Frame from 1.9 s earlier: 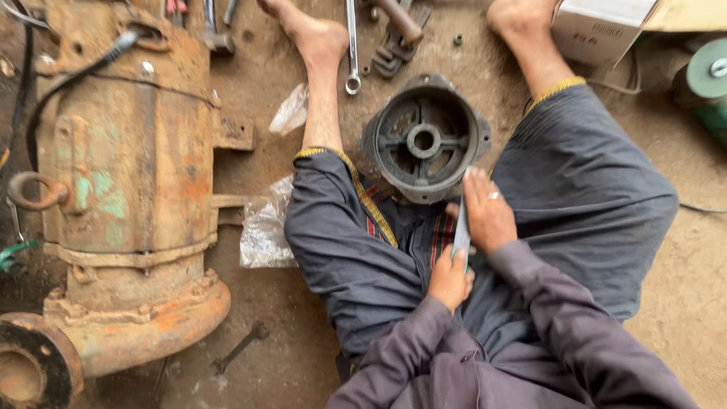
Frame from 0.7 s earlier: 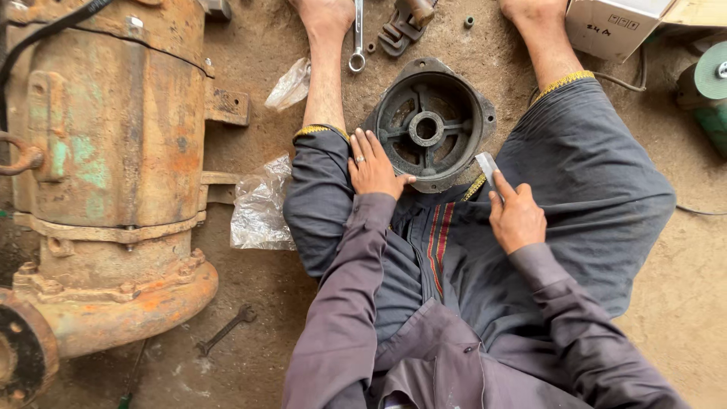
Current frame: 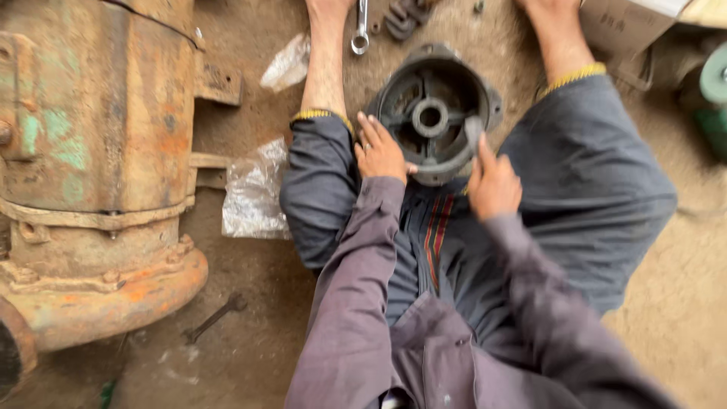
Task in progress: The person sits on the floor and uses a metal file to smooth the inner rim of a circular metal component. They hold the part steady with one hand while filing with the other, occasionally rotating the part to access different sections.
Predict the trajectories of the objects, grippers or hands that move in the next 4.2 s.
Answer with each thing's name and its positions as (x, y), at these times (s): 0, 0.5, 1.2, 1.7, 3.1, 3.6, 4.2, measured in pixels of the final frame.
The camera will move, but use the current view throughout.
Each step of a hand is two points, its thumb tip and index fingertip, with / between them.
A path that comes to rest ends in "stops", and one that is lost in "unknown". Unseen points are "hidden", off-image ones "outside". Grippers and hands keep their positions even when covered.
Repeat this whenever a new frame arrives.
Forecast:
flat metal file with green handle: (486, 168) (477, 194) (501, 193) (503, 209) (502, 154) (501, 184) (500, 147)
right hand: (472, 171)/(480, 144) (470, 176)/(481, 148) (489, 172)/(500, 144) (485, 195)/(495, 176) (490, 156)/(503, 129) (488, 160)/(500, 129) (489, 144)/(499, 115)

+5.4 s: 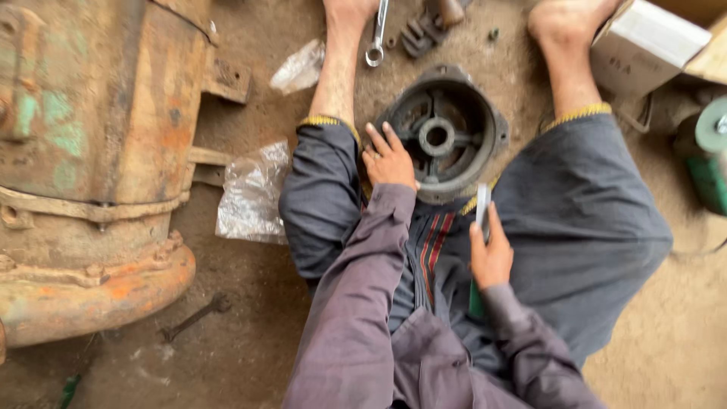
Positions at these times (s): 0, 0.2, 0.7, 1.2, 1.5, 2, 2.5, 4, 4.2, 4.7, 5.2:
flat metal file with green handle: (478, 248) (481, 236) (472, 228) (487, 199) (485, 204) (475, 223) (489, 201) (485, 208) (473, 235) (493, 202) (484, 230)
right hand: (476, 219)/(495, 196) (478, 212)/(494, 190) (470, 196)/(490, 178) (480, 180)/(498, 161) (481, 179)/(500, 161) (479, 184)/(496, 167) (482, 173)/(500, 152) (477, 187)/(496, 168) (475, 187)/(493, 166) (483, 183)/(500, 164) (484, 180)/(498, 160)

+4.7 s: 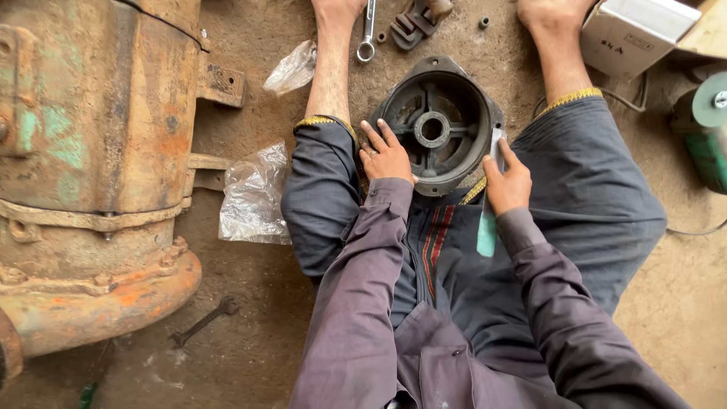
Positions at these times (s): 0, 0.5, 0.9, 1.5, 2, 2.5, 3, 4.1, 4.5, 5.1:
flat metal file with green handle: (492, 192) (484, 220) (480, 213) (469, 230) (488, 191) (476, 225) (491, 188) (488, 208) (472, 217) (480, 205)
right hand: (481, 173)/(497, 153) (481, 170)/(495, 149) (477, 176)/(494, 155) (474, 179)/(489, 160) (481, 171)/(497, 152) (480, 174)/(496, 151) (482, 169)/(495, 147) (486, 175)/(500, 154) (470, 180)/(483, 160) (472, 185)/(494, 159)

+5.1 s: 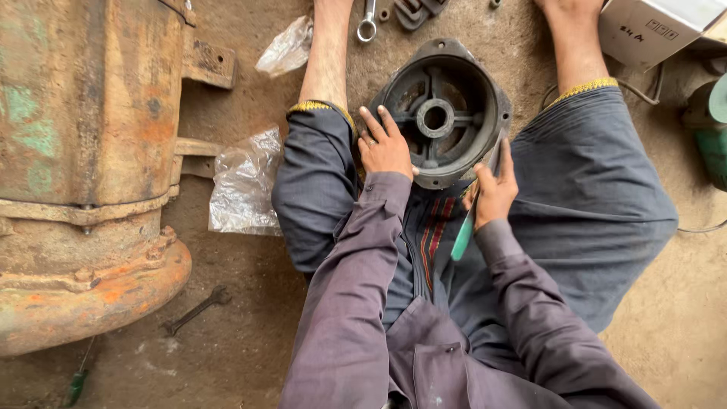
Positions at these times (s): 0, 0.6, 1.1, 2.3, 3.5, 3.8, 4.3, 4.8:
flat metal file with green handle: (479, 197) (472, 211) (454, 216) (489, 207) (484, 196) (486, 197) (480, 215) (484, 202)
right hand: (472, 176)/(496, 149) (479, 176)/(497, 148) (467, 180)/(489, 158) (492, 174)/(509, 146) (484, 172)/(508, 144) (487, 164)/(508, 134) (484, 168)/(500, 139) (483, 164)/(500, 139)

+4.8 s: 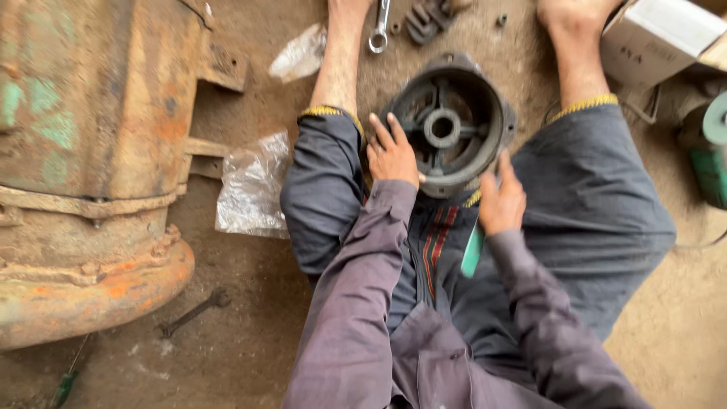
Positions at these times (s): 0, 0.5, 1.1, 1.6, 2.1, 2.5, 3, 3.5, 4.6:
flat metal file with green handle: (485, 214) (501, 197) (500, 213) (505, 178) (489, 210) (483, 196) (479, 197) (480, 223) (485, 220)
left hand: (423, 176)/(388, 114) (423, 176)/(388, 114) (423, 178)/(388, 116) (420, 177)/(386, 115) (423, 172)/(383, 111) (426, 154)/(374, 141) (413, 144)/(370, 98) (433, 175)/(382, 116) (440, 177)/(385, 115)
right hand: (486, 176)/(502, 153) (489, 175)/(501, 150) (490, 168)/(504, 135) (492, 163)/(504, 131) (484, 166)/(503, 135) (474, 157)/(494, 122) (467, 169)/(487, 139) (474, 186)/(495, 157) (481, 187)/(501, 164)

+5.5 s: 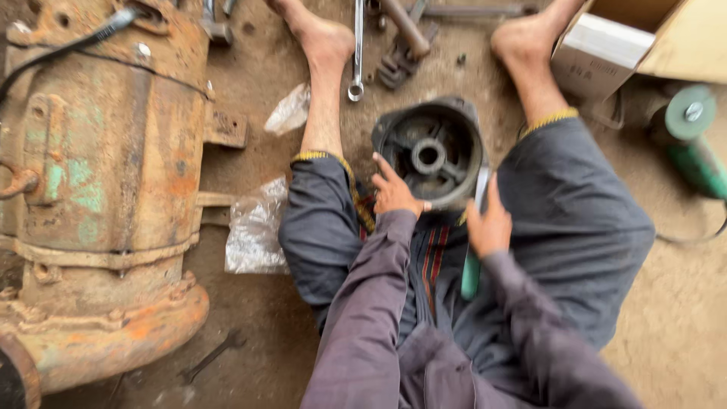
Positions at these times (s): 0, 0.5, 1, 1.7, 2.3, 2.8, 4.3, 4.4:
flat metal file with green handle: (476, 233) (475, 237) (482, 244) (484, 223) (497, 232) (491, 224) (483, 260) (476, 283)
left hand: (429, 206)/(369, 155) (429, 205)/(369, 153) (429, 207)/(369, 154) (431, 207)/(367, 159) (433, 207)/(368, 159) (420, 207)/(373, 138) (425, 223)/(392, 202) (421, 220)/(393, 203)
right hand: (468, 206)/(495, 177) (470, 207)/(496, 182) (475, 207)/(498, 180) (470, 200)/(491, 171) (477, 188)/(489, 159) (475, 199)/(487, 172) (462, 225)/(469, 206) (465, 243)/(455, 242)

